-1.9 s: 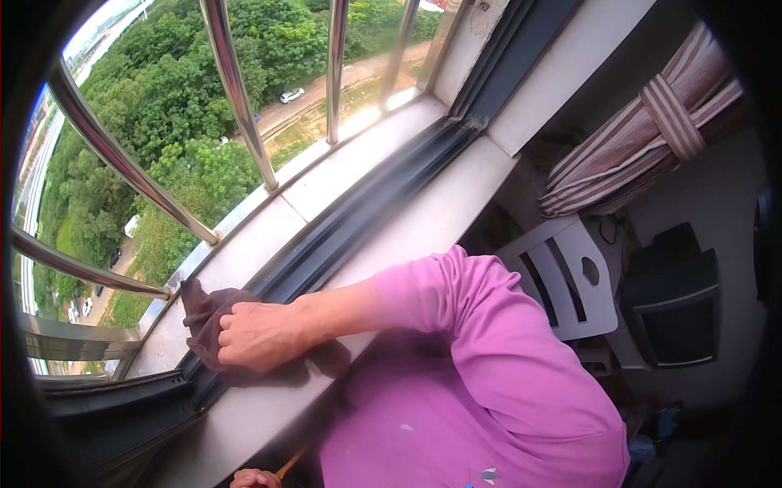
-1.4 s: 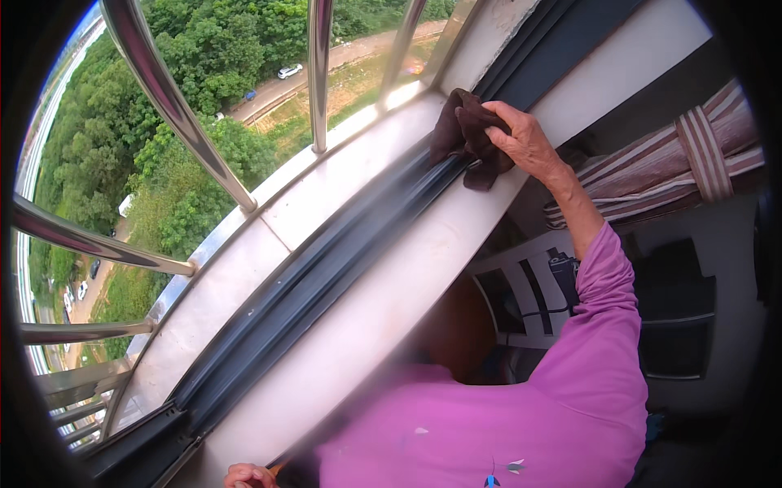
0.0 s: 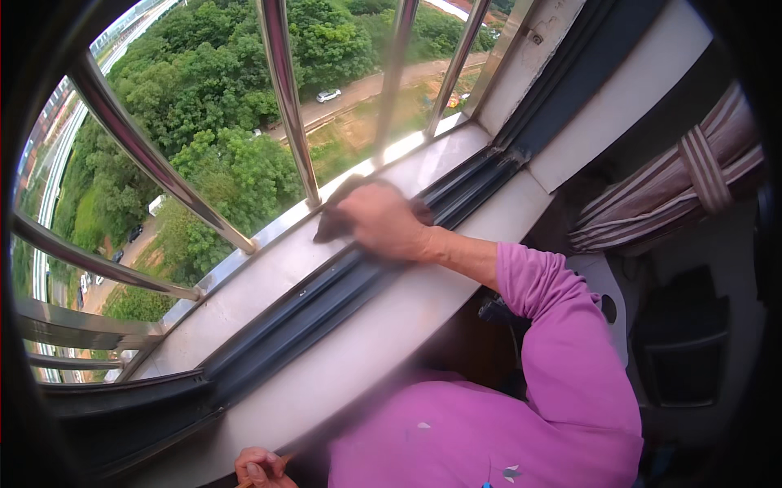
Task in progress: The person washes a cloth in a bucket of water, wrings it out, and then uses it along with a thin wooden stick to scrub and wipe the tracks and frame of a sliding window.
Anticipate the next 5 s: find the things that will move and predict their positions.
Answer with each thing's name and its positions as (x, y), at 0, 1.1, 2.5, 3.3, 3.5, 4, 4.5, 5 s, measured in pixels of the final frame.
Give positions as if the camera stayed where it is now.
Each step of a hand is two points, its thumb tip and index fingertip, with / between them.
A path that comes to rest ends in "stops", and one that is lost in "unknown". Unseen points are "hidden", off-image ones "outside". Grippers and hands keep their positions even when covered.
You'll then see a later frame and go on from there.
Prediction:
dark brown cloth: (345, 210) (414, 148) (247, 240) (236, 302) (215, 340) (206, 350) (224, 345) (217, 351)
thin wooden stick: (271, 468) outside outside outside outside outside outside outside
left hand: (249, 461)/(256, 452) outside outside outside outside outside outside outside
right hand: (359, 225)/(348, 210) (397, 114)/(393, 106) (201, 217)/(205, 211) (244, 310)/(236, 293) (202, 333)/(200, 326) (179, 329)/(174, 319) (209, 340)/(205, 333) (182, 359)/(181, 354)

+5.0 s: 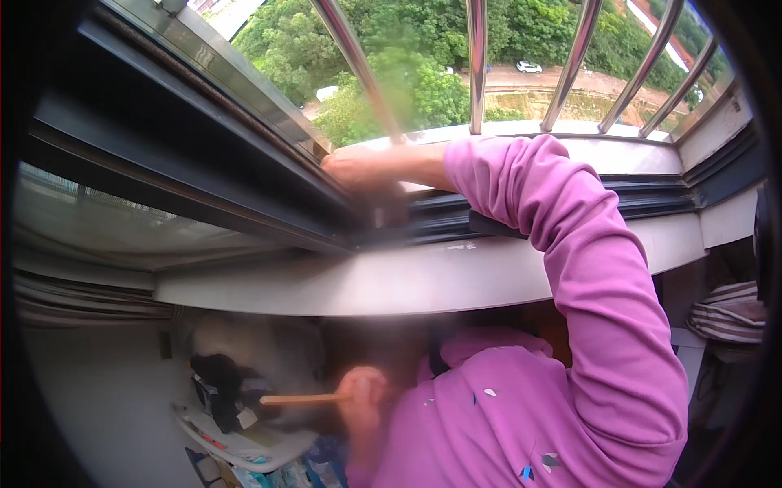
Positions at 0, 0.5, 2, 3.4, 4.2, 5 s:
dark brown cloth: (379, 204) (406, 206) (288, 168) (308, 188) (357, 243) (479, 249)
thin wooden stick: (324, 398) (328, 399) (285, 379) (305, 363) (292, 371) (290, 371)
left hand: (361, 377)/(373, 377) (363, 378)/(377, 378) (321, 364)/(332, 361) (336, 349)/(349, 344) (331, 357)/(343, 357) (327, 354)/(338, 355)
right hand: (340, 192)/(339, 189) (402, 199)/(389, 192) (270, 130)/(254, 103) (307, 168)/(276, 139) (345, 215)/(326, 197) (432, 227)/(436, 217)

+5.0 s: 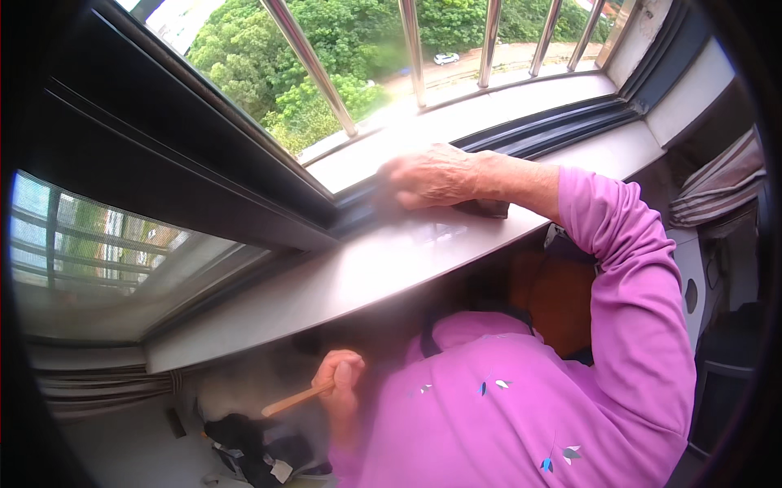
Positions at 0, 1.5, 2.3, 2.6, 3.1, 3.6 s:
dark brown cloth: (458, 205) (351, 187) (351, 187) (351, 187) (351, 187) hidden
thin wooden stick: (310, 393) (465, 296) (553, 336) (552, 350) (607, 393) (585, 348)
left hand: (343, 362)/(354, 360) (479, 322)/(471, 327) (513, 328)/(508, 323) (525, 346)/(523, 341) (582, 396)/(577, 394) (580, 362)/(578, 359)
right hand: (407, 200)/(407, 192) (558, 373)/(553, 373) (586, 336)/(565, 344) (579, 350)/(563, 356) (618, 386)/(607, 389) (589, 407)/(585, 402)

